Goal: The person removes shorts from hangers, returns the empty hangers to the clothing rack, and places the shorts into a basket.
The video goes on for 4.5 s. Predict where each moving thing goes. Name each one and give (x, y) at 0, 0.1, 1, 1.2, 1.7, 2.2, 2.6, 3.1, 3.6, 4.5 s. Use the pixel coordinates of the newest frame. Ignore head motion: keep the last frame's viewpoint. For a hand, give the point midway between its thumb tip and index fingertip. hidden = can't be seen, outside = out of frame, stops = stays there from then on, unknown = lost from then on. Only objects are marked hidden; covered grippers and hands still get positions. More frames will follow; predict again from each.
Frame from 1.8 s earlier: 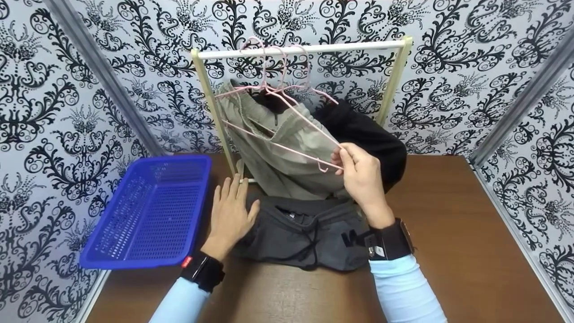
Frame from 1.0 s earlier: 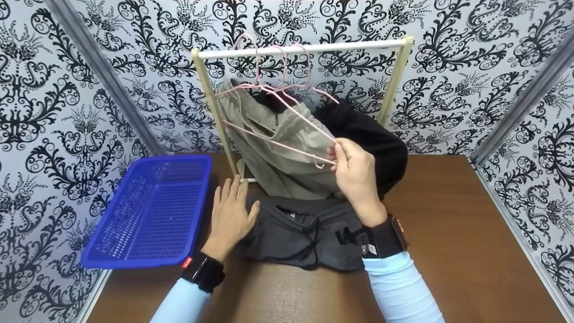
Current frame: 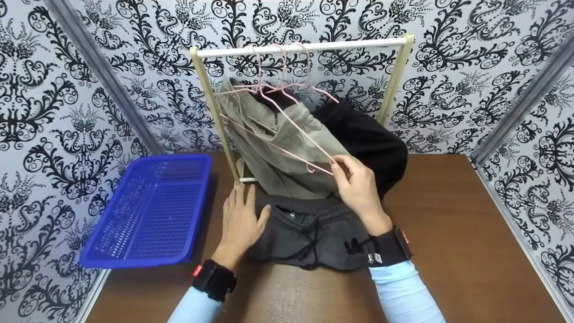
left hand: (262, 198) (265, 198) (282, 207) (284, 208) (295, 215) (302, 220) (307, 222) (308, 223) (309, 227) (292, 222)
right hand: (334, 164) (337, 166) (350, 181) (351, 184) (350, 193) (350, 202) (350, 209) (348, 213) (347, 215) (346, 218)

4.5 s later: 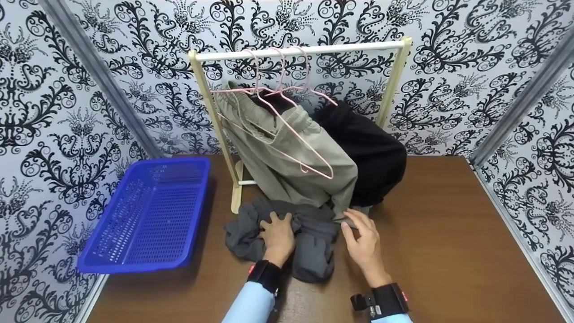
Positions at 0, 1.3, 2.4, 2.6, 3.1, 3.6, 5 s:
dark gray shorts: (289, 237) (274, 236) (262, 218) (254, 214) (235, 202) (212, 195) (160, 188)
left hand: (291, 224) (263, 222) (238, 208) (230, 204) (207, 195) (182, 191) (134, 186)
right hand: (346, 220) (344, 223) (330, 227) (327, 226) (324, 225) stops

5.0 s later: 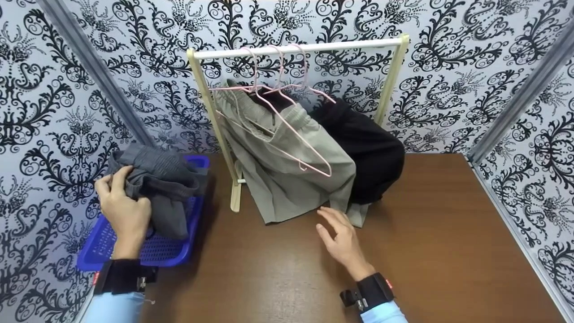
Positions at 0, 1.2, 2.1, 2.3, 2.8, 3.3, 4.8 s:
dark gray shorts: (160, 186) (161, 215) (149, 225) stops
left hand: (134, 184) (148, 205) (180, 212) (183, 214) (185, 215) (195, 215) (256, 198)
right hand: (320, 221) (319, 224) (320, 227) (320, 228) (320, 228) (322, 225) (334, 199)

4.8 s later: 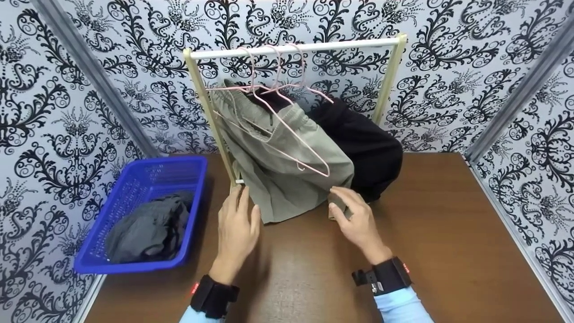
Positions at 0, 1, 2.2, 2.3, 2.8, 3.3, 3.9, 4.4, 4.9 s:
left hand: (254, 198) (269, 190) (273, 171) (273, 170) (275, 166) (275, 165) (276, 163) (273, 164) (271, 163)
right hand: (333, 200) (346, 173) (337, 139) (335, 138) (328, 139) (324, 142) (330, 147) (331, 146) (335, 143)

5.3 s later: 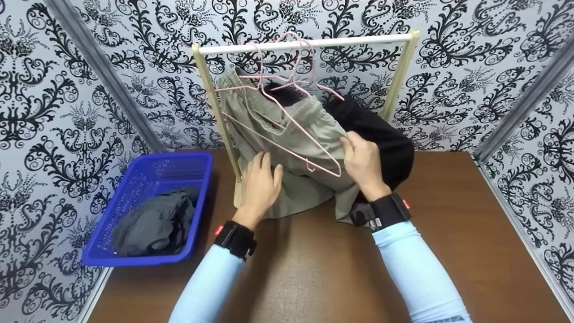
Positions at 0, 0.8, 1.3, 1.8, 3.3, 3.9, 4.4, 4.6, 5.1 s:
khaki shorts: (291, 146) (291, 147) (292, 146) (293, 150) (302, 171) (306, 179) (312, 186) (313, 188) (320, 200)
pink wire hanger: (291, 89) (298, 90) (299, 88) (303, 95) (315, 136) (319, 147) (325, 157) (327, 160) (331, 171)
left hand: (276, 161) (272, 163) (272, 163) (271, 164) (270, 172) stops
right hand: (345, 144) (350, 151) (351, 149) (354, 157) (366, 191) (372, 200) (381, 209) (382, 212) (388, 220)

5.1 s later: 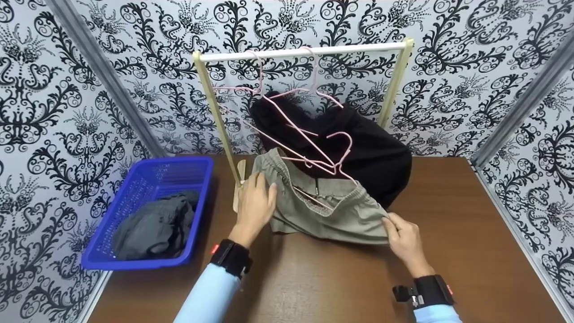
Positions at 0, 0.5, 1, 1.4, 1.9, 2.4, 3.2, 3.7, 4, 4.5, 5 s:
khaki shorts: (318, 204) (322, 210) (324, 215) (322, 218) (319, 220) (315, 220) (313, 220) (313, 225) stops
pink wire hanger: (329, 175) (333, 183) (332, 189) (327, 196) (321, 198) (321, 196) (326, 197) (328, 203) stops
left hand: (270, 180) (270, 181) (272, 180) (270, 180) (262, 181) (255, 185) (253, 189) (257, 189) (258, 189) (259, 191) (254, 189)
right hand: (386, 224) (391, 232) (392, 237) (390, 238) (389, 235) (386, 230) (384, 226) (383, 239) (380, 238) stops

